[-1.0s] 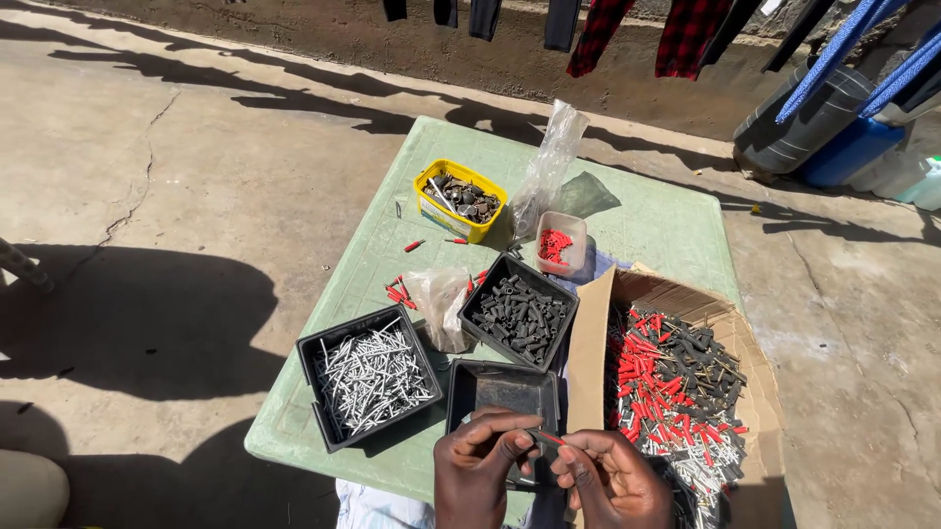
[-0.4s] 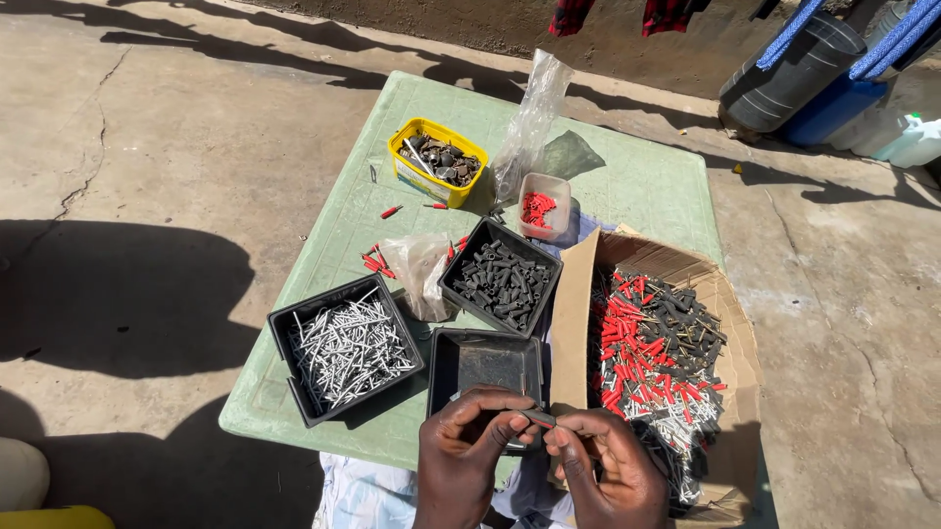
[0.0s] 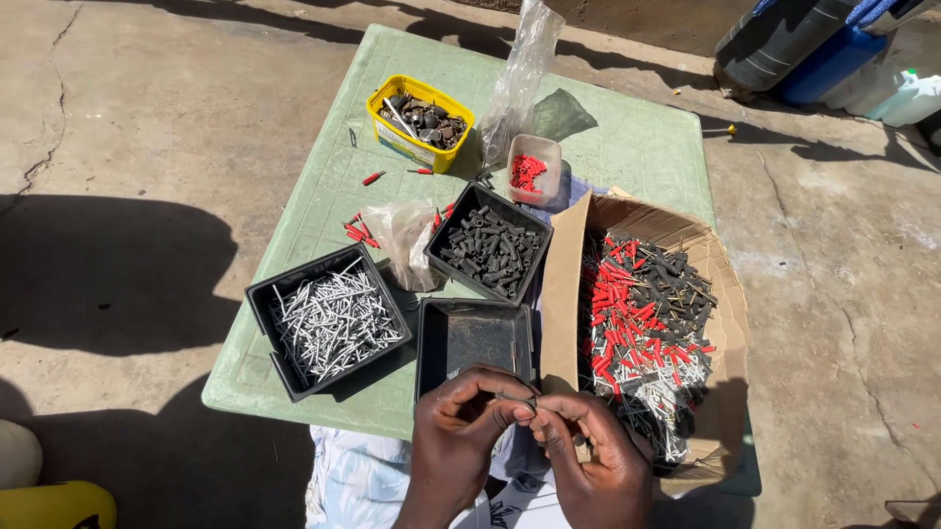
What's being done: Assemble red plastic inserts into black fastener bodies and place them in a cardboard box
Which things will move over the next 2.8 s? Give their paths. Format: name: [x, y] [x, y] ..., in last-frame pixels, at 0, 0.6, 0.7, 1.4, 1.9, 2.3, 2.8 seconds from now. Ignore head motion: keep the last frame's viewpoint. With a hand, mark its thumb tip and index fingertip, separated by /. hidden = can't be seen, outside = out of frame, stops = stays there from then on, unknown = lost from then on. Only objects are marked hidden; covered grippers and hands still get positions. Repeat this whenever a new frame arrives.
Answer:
black fastener body: [523, 403] [508, 450] [512, 449] hidden hidden hidden hidden
left hand: [529, 401]/[528, 401] [502, 428]/[503, 444] [508, 428]/[508, 443] [477, 386]/[478, 382] [479, 364]/[476, 359] [500, 372]/[494, 369] [564, 400]/[563, 354]
right hand: [546, 413]/[539, 405] [524, 456]/[516, 454] [528, 456]/[519, 455] [628, 357]/[627, 361] [625, 358]/[630, 362] [615, 350]/[624, 363] [592, 406]/[598, 419]

